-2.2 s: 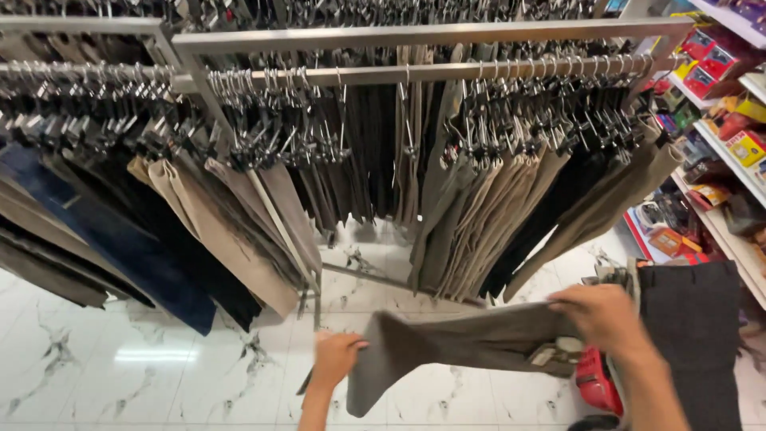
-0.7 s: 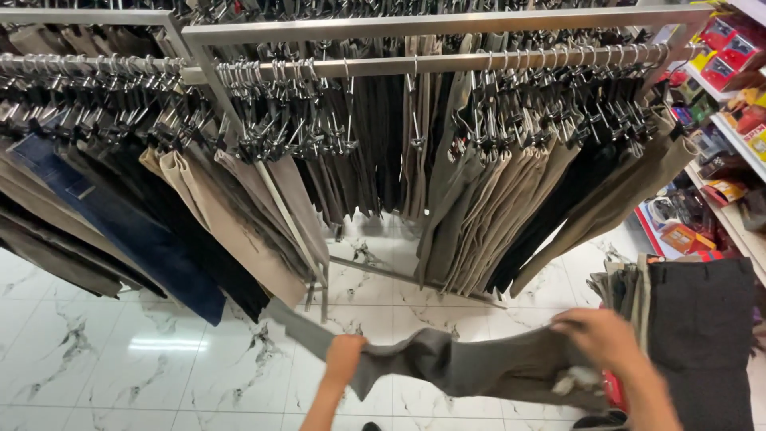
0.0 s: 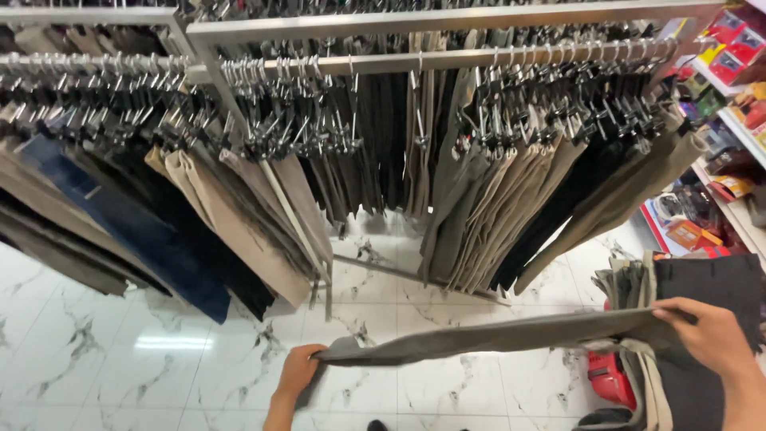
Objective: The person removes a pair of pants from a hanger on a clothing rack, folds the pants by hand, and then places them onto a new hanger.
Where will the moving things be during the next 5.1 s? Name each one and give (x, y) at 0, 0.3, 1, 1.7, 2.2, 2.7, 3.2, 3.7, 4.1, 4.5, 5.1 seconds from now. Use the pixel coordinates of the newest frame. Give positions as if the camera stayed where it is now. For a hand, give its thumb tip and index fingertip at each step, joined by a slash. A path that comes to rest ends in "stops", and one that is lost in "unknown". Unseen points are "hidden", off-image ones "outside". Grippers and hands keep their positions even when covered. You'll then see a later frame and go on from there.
gray trousers: (491, 338) (512, 354) (466, 361) (458, 357) (459, 338) (430, 371) (462, 318) (425, 306) (409, 309) (417, 312) (390, 339)
left hand: (314, 358)/(328, 349) (303, 364)/(324, 351) (297, 367)/(306, 358) (242, 365)/(249, 365) (197, 354)/(216, 343) (448, 320)/(440, 320) (451, 309)/(450, 309) (381, 281)/(382, 270) (342, 275)/(340, 275) (362, 279)/(362, 281) (335, 302)/(334, 295)
right hand: (663, 317)/(656, 309) (691, 317)/(688, 316) (648, 318)/(642, 313) (693, 338)/(687, 338) (681, 325)/(670, 320) (426, 312)/(421, 288) (524, 349)/(549, 316) (514, 313)/(526, 292) (498, 306)/(528, 253) (508, 304)/(507, 295) (481, 338)/(476, 321)

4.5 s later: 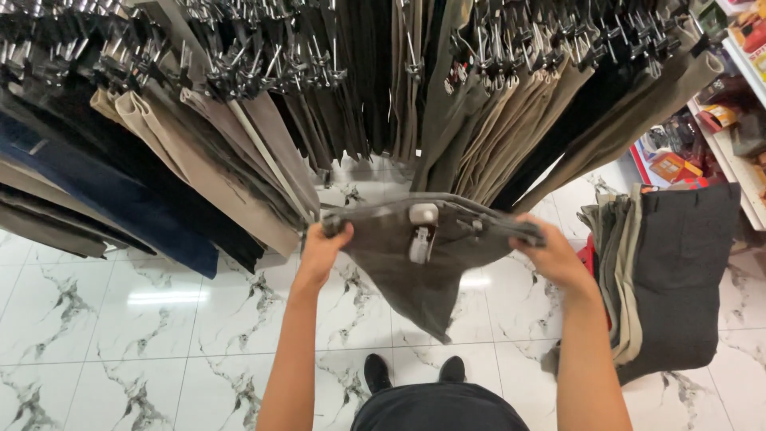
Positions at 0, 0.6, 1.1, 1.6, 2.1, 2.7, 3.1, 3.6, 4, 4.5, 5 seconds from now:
gray trousers: (413, 257) (386, 286) (382, 254) (388, 199) (387, 167) (395, 163) (380, 164) (382, 173) (383, 209) (393, 274) (504, 302)
black and metal clip hanger: (409, 34) (409, 34) (409, 34) (409, 34) (412, 17) (418, 48) (425, 135) (424, 155) (422, 187) (434, 256) (517, 282)
left hand: (354, 227)/(354, 230) (327, 252)/(325, 245) (316, 222)/(311, 218) (356, 199)/(359, 190) (342, 182)/(350, 167) (374, 162)/(374, 157) (380, 145)/(378, 139) (385, 164)/(380, 152) (382, 202)/(376, 192) (384, 264)/(377, 255) (499, 327)/(492, 298)
right hand: (506, 244)/(505, 235) (479, 279)/(474, 263) (471, 239)/(473, 224) (456, 141)/(463, 127) (406, 14)/(423, 4) (415, 58)/(421, 63) (444, 137)/(442, 137) (438, 158)/(437, 156) (435, 192)/(457, 176) (482, 276)/(472, 261) (558, 277)/(539, 266)

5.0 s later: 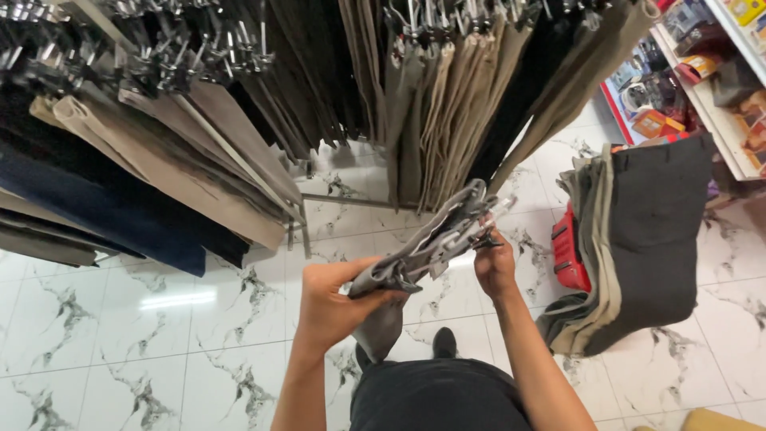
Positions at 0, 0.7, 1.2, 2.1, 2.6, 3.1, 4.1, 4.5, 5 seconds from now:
gray trousers: (407, 266) (427, 253) (415, 243) (376, 267) (378, 240) (388, 246) (369, 248) (364, 221) (404, 241)
black and metal clip hanger: (449, 249) (445, 218) (451, 214) (421, 213) (431, 208) (430, 210) (399, 202) (344, 193) (344, 230)
left hand: (404, 291)/(393, 263) (366, 237)/(353, 230) (399, 222)/(388, 213) (372, 230)/(374, 215) (378, 223)/(377, 219) (385, 215)/(381, 217) (310, 209)/(305, 207) (256, 209)/(238, 201) (409, 212)/(393, 189)
right hand: (502, 242)/(486, 234) (529, 228)/(536, 207) (476, 211)/(501, 198) (390, 227)/(390, 206) (403, 205)/(408, 200) (394, 215)/(398, 204) (442, 210)/(446, 201) (416, 194)/(425, 185) (404, 215)/(407, 197)

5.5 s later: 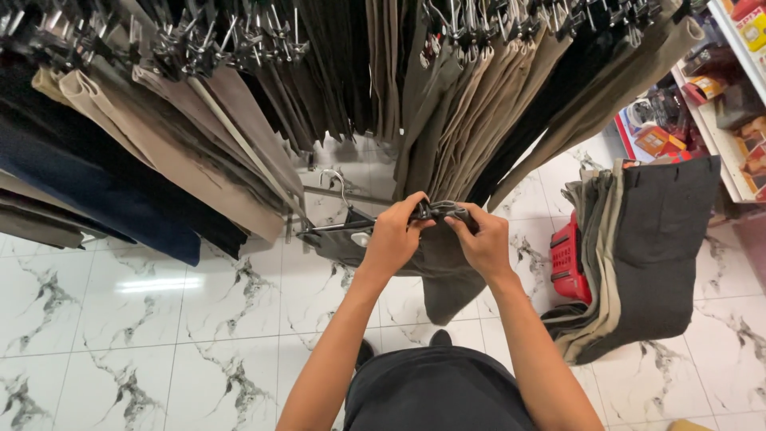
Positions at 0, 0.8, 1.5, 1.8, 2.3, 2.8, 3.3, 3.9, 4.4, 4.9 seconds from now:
gray trousers: (437, 254) (434, 253) (432, 268) (431, 272) (434, 269) (439, 260) (410, 269) (423, 280) (410, 270) (409, 273)
black and metal clip hanger: (359, 223) (359, 225) (353, 240) (354, 236) (356, 247) (393, 231) (417, 229) (411, 258) (418, 242) (416, 232)
left hand: (434, 220)/(427, 197) (431, 224)/(428, 198) (411, 222)/(417, 217) (416, 226)/(425, 223) (440, 249)/(427, 214) (337, 259)/(321, 261) (344, 248)/(338, 239) (334, 282)/(341, 264) (347, 267)/(350, 244) (343, 250)/(347, 231)
right hand: (444, 216)/(449, 210) (437, 228)/(443, 213) (443, 239)/(444, 231) (441, 239)/(439, 233) (439, 235)/(443, 230) (482, 227)/(488, 217) (496, 246)/(494, 239) (500, 275)/(484, 261) (492, 262)/(483, 221) (479, 251)/(483, 235)

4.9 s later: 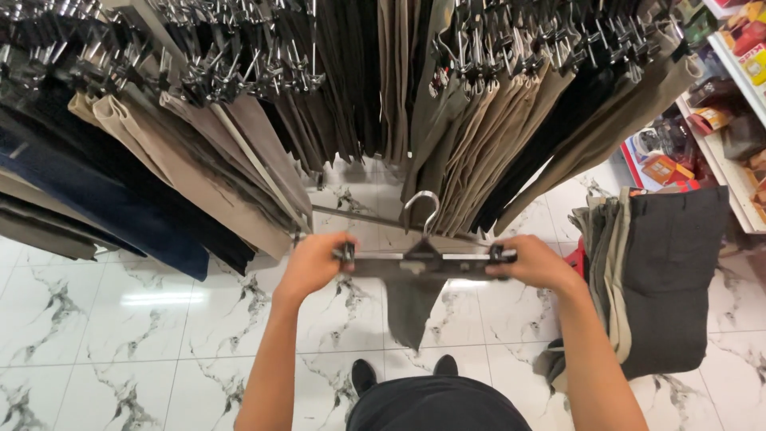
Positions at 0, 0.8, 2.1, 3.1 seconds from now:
gray trousers: (416, 293) (414, 295) (427, 315) (398, 310)
black and metal clip hanger: (424, 253) (424, 254) (423, 284) (415, 290)
left hand: (352, 269)/(356, 250) (359, 271)/(361, 248) (362, 297)/(357, 278) (364, 273)/(354, 241)
right hand: (487, 273)/(490, 258) (493, 272)/(492, 253) (489, 304)/(481, 283) (438, 268)/(436, 285)

